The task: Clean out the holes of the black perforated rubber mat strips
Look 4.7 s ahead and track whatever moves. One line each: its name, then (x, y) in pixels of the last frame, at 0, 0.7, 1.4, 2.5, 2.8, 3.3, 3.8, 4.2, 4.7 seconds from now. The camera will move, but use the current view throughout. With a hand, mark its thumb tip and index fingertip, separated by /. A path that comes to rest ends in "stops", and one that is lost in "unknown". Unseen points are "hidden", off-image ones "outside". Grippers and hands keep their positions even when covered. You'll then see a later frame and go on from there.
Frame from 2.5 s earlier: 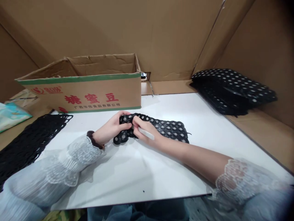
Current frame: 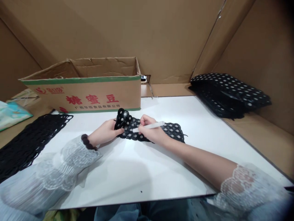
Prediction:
white pen-shaped tool: (149, 127) (149, 119) (149, 124) (150, 122) (152, 123) (152, 126) (147, 132) (153, 126) (153, 128)
left hand: (126, 129)/(120, 131) (125, 122)/(122, 112) (131, 124)/(125, 124) (131, 125)/(125, 130) (130, 126)/(127, 128) (133, 130)/(127, 130) (133, 129)/(127, 132) (134, 133)/(126, 129) (132, 141)/(124, 136)
right hand: (141, 126)/(144, 125) (138, 119)/(142, 119) (140, 120)/(142, 123) (140, 121)/(142, 127) (143, 124)/(145, 132) (142, 126)/(145, 134) (137, 126)/(139, 130) (142, 125)/(144, 134) (142, 130)/(147, 134)

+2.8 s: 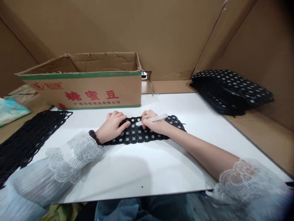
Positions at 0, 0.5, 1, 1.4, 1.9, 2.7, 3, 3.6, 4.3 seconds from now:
white pen-shaped tool: (152, 120) (152, 122) (147, 128) (153, 123) (153, 124) (148, 129) (148, 123) (146, 119) (145, 119)
left hand: (130, 123)/(127, 125) (133, 127)/(127, 126) (133, 125)/(127, 128) (134, 130)/(126, 126) (132, 138)/(124, 133) (131, 132)/(127, 131) (131, 135)/(129, 123) (129, 135)/(128, 134) (130, 136)/(126, 137)
right hand: (143, 121)/(145, 129) (142, 123)/(145, 130) (137, 122)/(140, 126) (143, 121)/(145, 130) (142, 126)/(147, 131) (137, 127)/(141, 133) (138, 124)/(139, 124) (139, 122)/(142, 125) (140, 124)/(141, 127)

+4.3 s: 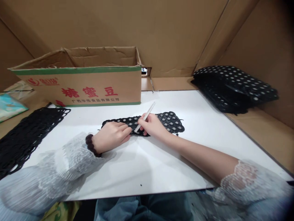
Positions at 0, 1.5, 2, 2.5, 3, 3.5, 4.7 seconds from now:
white pen-shaped tool: (145, 117) (150, 115) (148, 115) (148, 115) (149, 116) (148, 116) (152, 113)
left hand: (130, 134)/(125, 135) (137, 133)/(132, 132) (136, 131)/(132, 133) (135, 131)/(131, 132) (134, 132)/(131, 133) (134, 131)/(131, 133) (134, 120)/(136, 119)
right hand: (139, 122)/(141, 125) (144, 120)/(145, 122) (142, 121)/(144, 124) (143, 120)/(144, 122) (143, 120)/(144, 122) (142, 122)/(143, 124) (144, 115)/(148, 115)

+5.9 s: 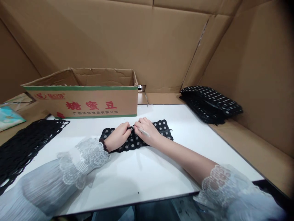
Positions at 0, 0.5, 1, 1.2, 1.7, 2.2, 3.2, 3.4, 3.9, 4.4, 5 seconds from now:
white pen-shaped tool: (143, 131) (150, 128) (149, 130) (145, 134) (152, 130) (152, 135) (147, 141) (155, 129) (155, 123) (154, 125) (149, 129)
left hand: (131, 129)/(129, 133) (131, 134)/(132, 135) (131, 134)/(131, 135) (131, 133)/(130, 136) (133, 135)/(132, 134) (133, 142)/(129, 141) (133, 141)/(131, 142) (131, 141)/(129, 135) (125, 136)/(124, 130) (137, 124)/(136, 129) (137, 127)/(134, 130)
right hand: (136, 127)/(138, 131) (143, 130)/(146, 139) (139, 130)/(142, 140) (137, 131)/(139, 138) (142, 127)/(146, 136) (142, 135)/(146, 140) (138, 138)/(144, 142) (145, 127)/(149, 136) (148, 119)/(146, 128) (145, 122)/(149, 129) (142, 124)/(144, 132)

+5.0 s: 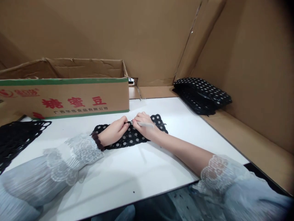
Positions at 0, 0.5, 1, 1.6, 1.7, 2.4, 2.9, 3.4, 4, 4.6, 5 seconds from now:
white pen-shaped tool: (143, 124) (149, 123) (143, 130) (150, 124) (150, 126) (143, 133) (145, 125) (145, 125) (145, 124) (141, 123) (151, 116)
left hand: (130, 124)/(127, 127) (130, 129)/(130, 130) (130, 128)/(130, 131) (131, 135)/(126, 131) (130, 135)/(125, 133) (131, 134)/(127, 140) (129, 133)/(127, 127) (132, 142)/(126, 138) (130, 138)/(126, 140) (130, 137)/(126, 139) (130, 130)/(123, 133)
right hand: (135, 120)/(137, 128) (138, 123)/(141, 133) (133, 125)/(136, 131) (140, 125)/(143, 133) (140, 127)/(144, 133) (134, 130)/(140, 135) (135, 126)/(140, 127) (137, 126)/(142, 130) (137, 126)/(142, 128) (135, 128)/(139, 131) (141, 114)/(146, 118)

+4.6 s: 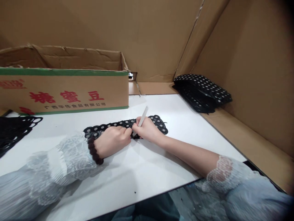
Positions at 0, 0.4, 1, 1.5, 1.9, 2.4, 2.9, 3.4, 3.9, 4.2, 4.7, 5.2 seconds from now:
white pen-shaped tool: (142, 120) (152, 113) (148, 114) (147, 111) (149, 112) (151, 112) (152, 113) (152, 113) (154, 113) (153, 115) (153, 113) (147, 118)
left hand: (130, 134)/(125, 137) (130, 127)/(123, 131) (131, 124)/(129, 122) (132, 121)/(133, 119) (132, 120)/(132, 120) (133, 121)/(133, 119) (133, 120)/(132, 120) (133, 120)/(132, 120) (133, 119)/(131, 124) stops
right hand: (135, 125)/(139, 128) (142, 110)/(146, 115) (142, 115)/(141, 112) (141, 113)/(139, 113) (141, 115)/(141, 113) (143, 115)/(143, 118) (146, 116)/(146, 120) (144, 115)/(146, 120) (146, 114)/(149, 119) (146, 115)/(150, 120) (146, 115)/(149, 120) (140, 118)/(143, 123)

